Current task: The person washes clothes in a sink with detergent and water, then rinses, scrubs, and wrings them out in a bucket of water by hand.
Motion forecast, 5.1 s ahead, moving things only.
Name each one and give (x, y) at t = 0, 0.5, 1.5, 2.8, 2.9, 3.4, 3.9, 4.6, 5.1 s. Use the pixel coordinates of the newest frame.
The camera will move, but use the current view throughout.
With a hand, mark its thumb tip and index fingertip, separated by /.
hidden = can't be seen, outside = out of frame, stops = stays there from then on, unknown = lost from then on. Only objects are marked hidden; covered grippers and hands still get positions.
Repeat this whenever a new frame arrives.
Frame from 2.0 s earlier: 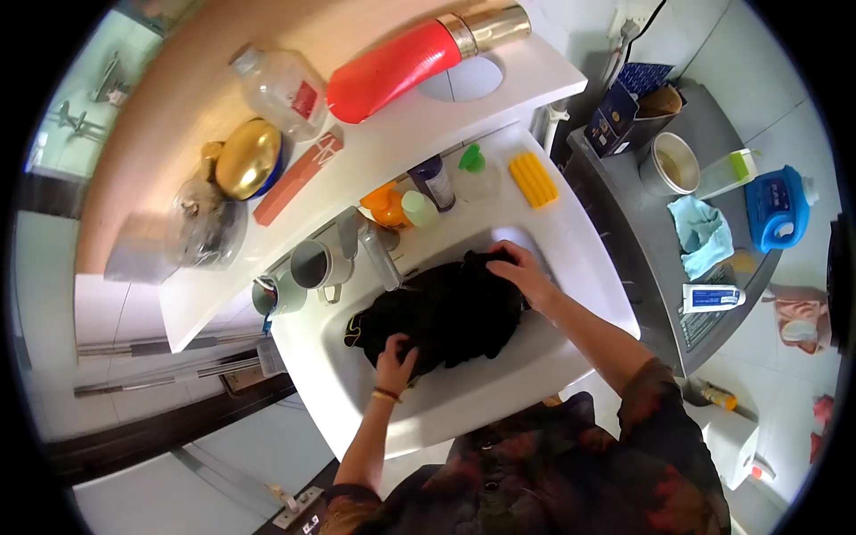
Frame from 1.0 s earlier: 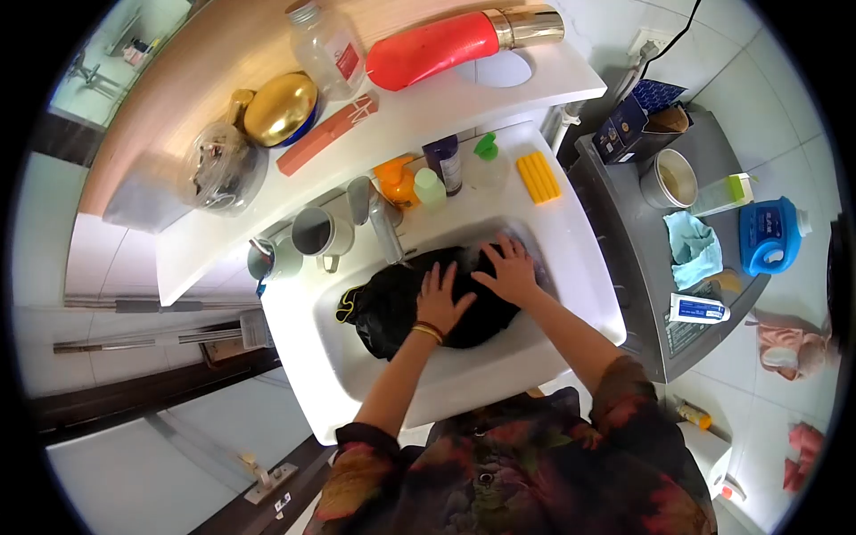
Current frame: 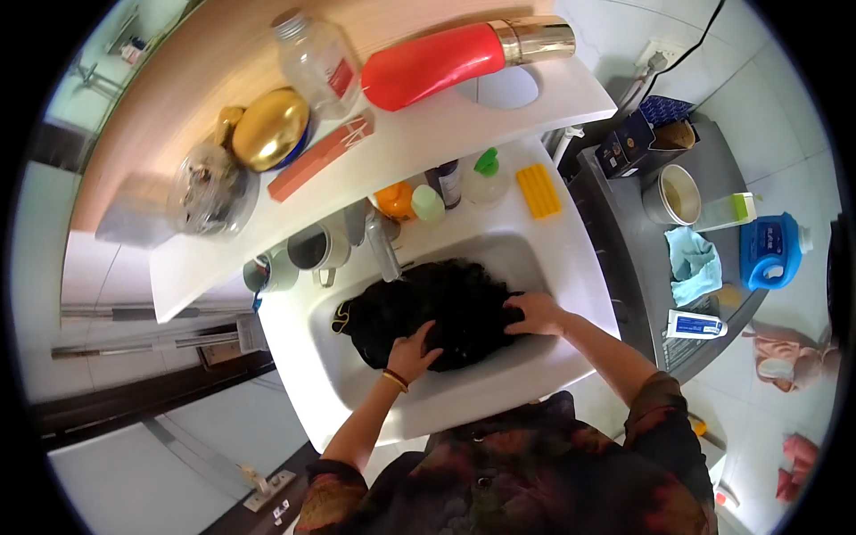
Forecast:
plain black garment: (465, 314) (464, 318) (470, 325) (491, 307) (478, 314) (461, 332) (473, 308) (475, 314) (460, 321)
left hand: (440, 349)/(433, 325) (434, 339)/(428, 326) (428, 362)/(389, 307) (467, 323)/(471, 299) (452, 347)/(441, 331) (443, 369)/(438, 340) (427, 305)/(425, 298) (460, 317)/(452, 312) (390, 302)/(364, 297)
right hand: (504, 327)/(504, 302) (520, 324)/(515, 307) (492, 322)/(483, 282) (536, 313)/(528, 290) (524, 324)/(522, 303) (457, 327)/(453, 302) (454, 285)/(455, 281) (448, 293)/(456, 289) (424, 264)/(434, 261)

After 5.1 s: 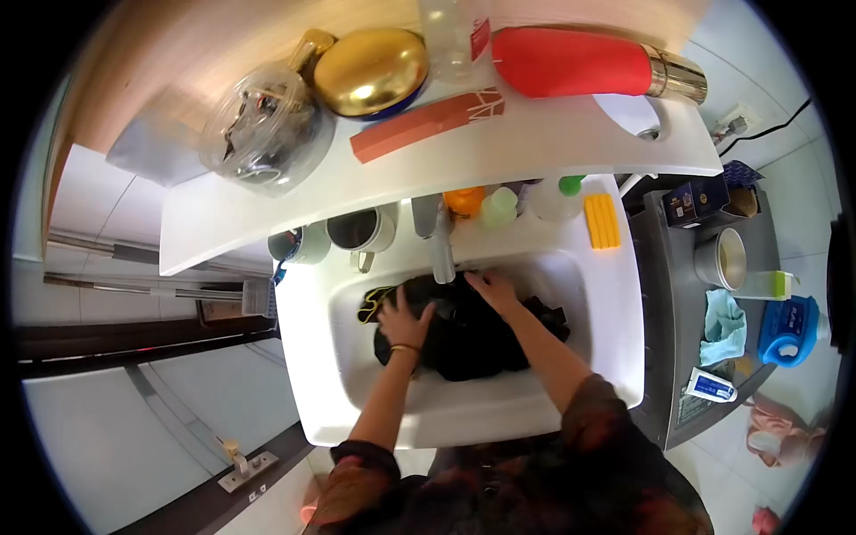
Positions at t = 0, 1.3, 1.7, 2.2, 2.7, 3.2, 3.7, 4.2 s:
plain black garment: (492, 337) (497, 341) (514, 331) (496, 343) (512, 338) (499, 331) (482, 322) (506, 333)
black garment with yellow trim: (405, 321) (448, 329) (440, 345) (440, 344) (433, 345) (449, 325) (438, 338) (433, 339)
left hand: (423, 301)/(396, 290) (433, 286)/(423, 281) (454, 326)/(448, 321) (405, 296)/(398, 295) (465, 359)/(458, 340) (432, 295)/(424, 285) (513, 317)/(501, 317) (443, 344)/(423, 319)
right hand: (470, 270)/(477, 268) (457, 277)/(460, 272) (460, 317)/(469, 310) (450, 277)/(457, 274) (461, 326)/(469, 314) (451, 287)/(468, 276) (506, 301)/(483, 301) (450, 329)/(445, 305)

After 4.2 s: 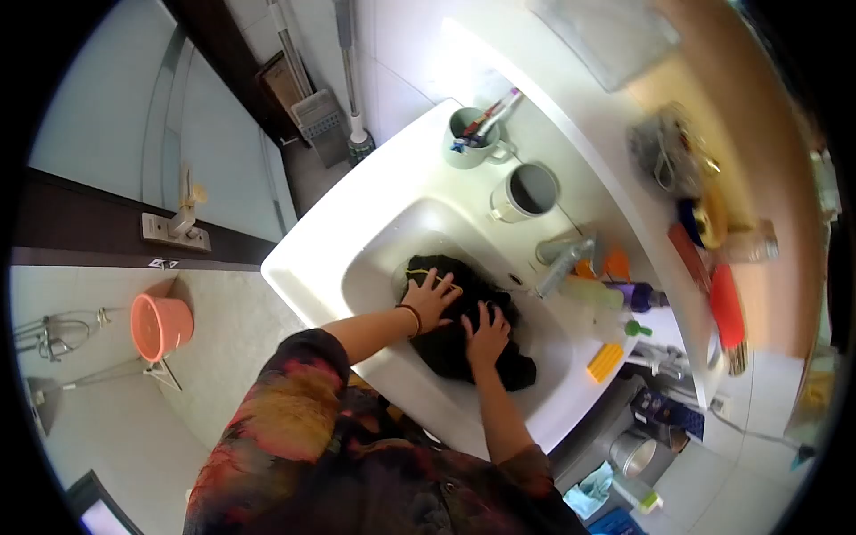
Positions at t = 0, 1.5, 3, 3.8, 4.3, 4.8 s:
plain black garment: (498, 358) (482, 343) (503, 404) stops
black garment with yellow trim: (441, 305) (454, 302) (448, 296) (451, 311) (450, 315) (563, 388)
left hand: (450, 318)/(456, 287) (464, 294)/(453, 288) (372, 284)/(378, 280) (438, 311)/(433, 304) (420, 263)/(420, 256) (679, 168)/(687, 154)
right hand: (468, 314)/(485, 297) (476, 293)/(487, 296) (559, 403)/(562, 390) (499, 341)/(501, 337) (491, 337)/(497, 327) (758, 451)/(761, 422)

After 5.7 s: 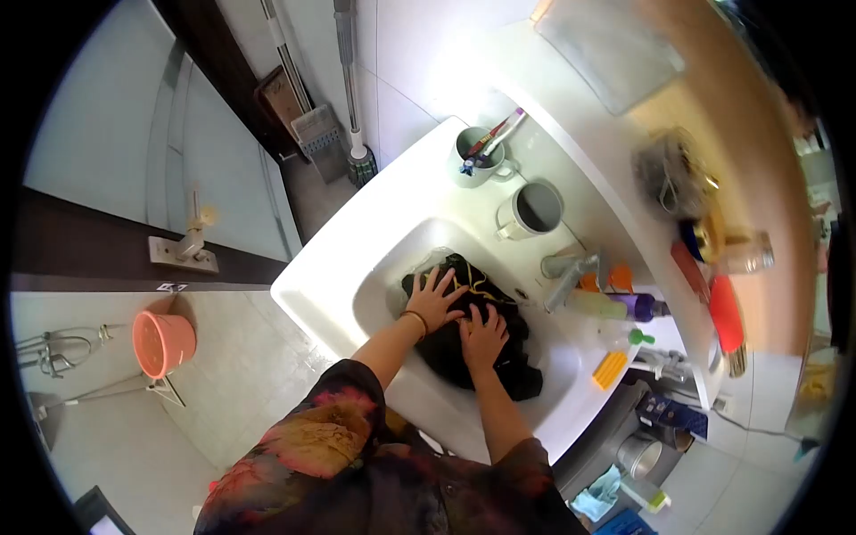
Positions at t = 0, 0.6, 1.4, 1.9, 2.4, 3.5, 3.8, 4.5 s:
plain black garment: (508, 368) (484, 362) (517, 449) stops
black garment with yellow trim: (457, 308) (462, 307) (512, 381) (485, 361) (462, 327) (471, 335) (476, 344) (456, 338)
left hand: (463, 311)/(465, 282) (459, 295)/(464, 276) (563, 366)/(609, 305) (518, 415)/(510, 401) (439, 319)/(436, 291) (430, 301)/(438, 293) (472, 338)/(491, 285) (505, 422)/(505, 406)
right hand: (465, 318)/(476, 304) (464, 299)/(476, 291) (593, 343)/(578, 282) (508, 330)/(481, 317) (492, 323)/(493, 310) (528, 347)/(523, 328) (542, 351)/(535, 328) (521, 344)/(500, 333)

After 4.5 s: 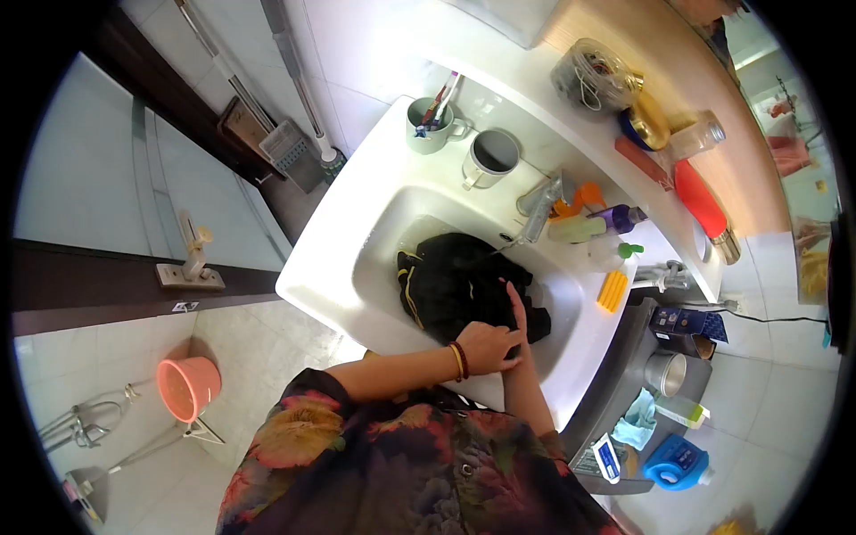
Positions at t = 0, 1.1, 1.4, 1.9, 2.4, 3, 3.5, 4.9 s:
plain black garment: (515, 308) (482, 274) (487, 290) (487, 290) (504, 300) (515, 300) stops
black garment with yellow trim: (452, 288) (445, 285) (441, 277) (443, 280) (448, 284) (463, 262) (455, 291) (446, 284)
left hand: (516, 355)/(512, 340) (433, 229)/(436, 225) (475, 254)/(467, 251) (461, 248)/(450, 245) (446, 237)/(441, 225) (486, 199)/(474, 195) (483, 336)/(475, 308) (444, 269)/(443, 269)
right hand: (515, 280)/(493, 275) (462, 262)/(466, 251) (495, 248)/(483, 250) (482, 265)/(469, 266) (463, 269)/(469, 251) (486, 274)/(475, 279) (492, 283)/(455, 280) (449, 323)/(460, 292)

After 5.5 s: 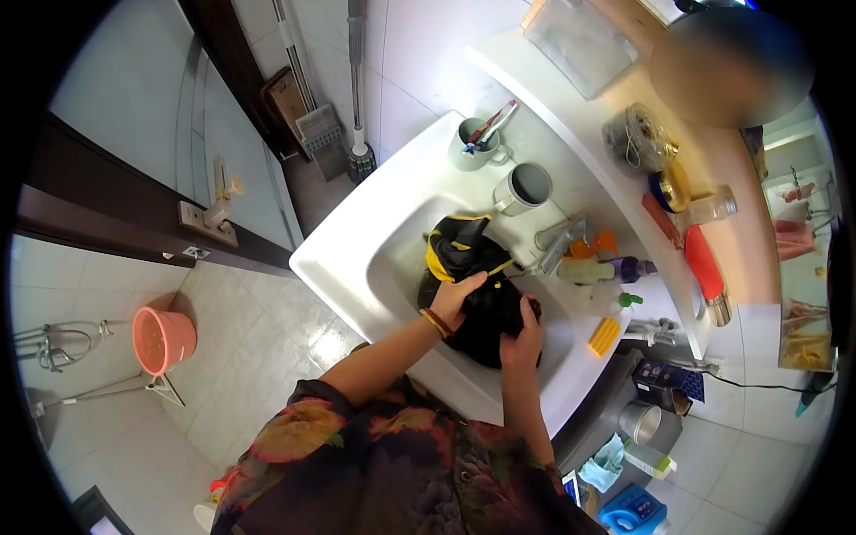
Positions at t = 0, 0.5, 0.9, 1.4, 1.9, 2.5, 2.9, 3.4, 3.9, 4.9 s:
black garment with yellow trim: (475, 278) (468, 275) (470, 294) (485, 325) (503, 340) (477, 339) (487, 345) (491, 341) (469, 334) (512, 318)
left hand: (483, 271)/(491, 265) (490, 293)/(492, 290) (472, 268)/(481, 277) (482, 323)/(465, 313) (470, 298)/(475, 287) (486, 280)/(488, 267) (487, 303)/(499, 298) (512, 266)/(503, 271) (494, 274)/(478, 273) (464, 286)/(452, 281)
right hand: (524, 298)/(515, 290) (426, 338)/(442, 339) (498, 284)/(490, 275) (513, 305)/(495, 296) (505, 310)/(486, 306) (447, 311)/(448, 309) (478, 313)/(452, 329) (477, 307)/(457, 303) (448, 297)/(457, 291) (563, 307)/(554, 287)

